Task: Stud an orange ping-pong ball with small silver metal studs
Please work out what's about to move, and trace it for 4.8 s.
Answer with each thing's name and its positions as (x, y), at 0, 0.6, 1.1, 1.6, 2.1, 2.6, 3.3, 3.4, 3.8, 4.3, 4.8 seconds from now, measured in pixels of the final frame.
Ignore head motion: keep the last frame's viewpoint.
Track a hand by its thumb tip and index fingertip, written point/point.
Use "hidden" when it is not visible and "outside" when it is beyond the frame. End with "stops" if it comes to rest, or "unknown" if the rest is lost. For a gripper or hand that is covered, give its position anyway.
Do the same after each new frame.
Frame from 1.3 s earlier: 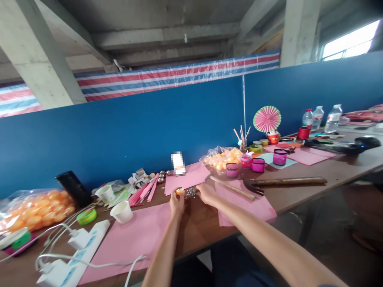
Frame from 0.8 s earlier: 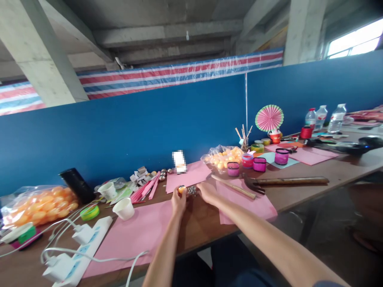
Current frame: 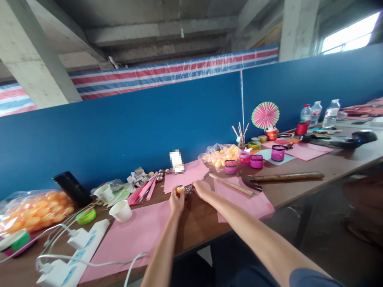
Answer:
orange ping-pong ball: (180, 190) (181, 190) (183, 191) (183, 190) (186, 191) (186, 189) stops
left hand: (183, 189)/(180, 186) (186, 190)/(182, 185) (189, 193)/(184, 185) stops

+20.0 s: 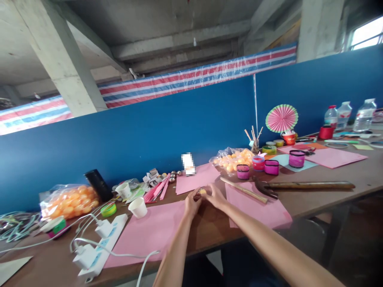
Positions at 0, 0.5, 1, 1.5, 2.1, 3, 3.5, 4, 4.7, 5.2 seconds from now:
orange ping-pong ball: (203, 192) (197, 191) (198, 193) (199, 193) (199, 193) (199, 193) (193, 194) stops
small hammer with light wooden handle: (242, 190) (242, 190) (242, 190) (242, 190) (242, 190) (242, 190) (242, 190) (239, 188) (224, 191) (216, 196)
right hand: (203, 194)/(205, 187) (204, 192)/(202, 189) (205, 199)/(200, 190) (204, 197)/(200, 190) (204, 197)/(200, 191) (204, 197)/(200, 190) (201, 199)/(193, 191) (231, 187)/(227, 184) (219, 188)/(217, 188) (217, 197)/(211, 190)

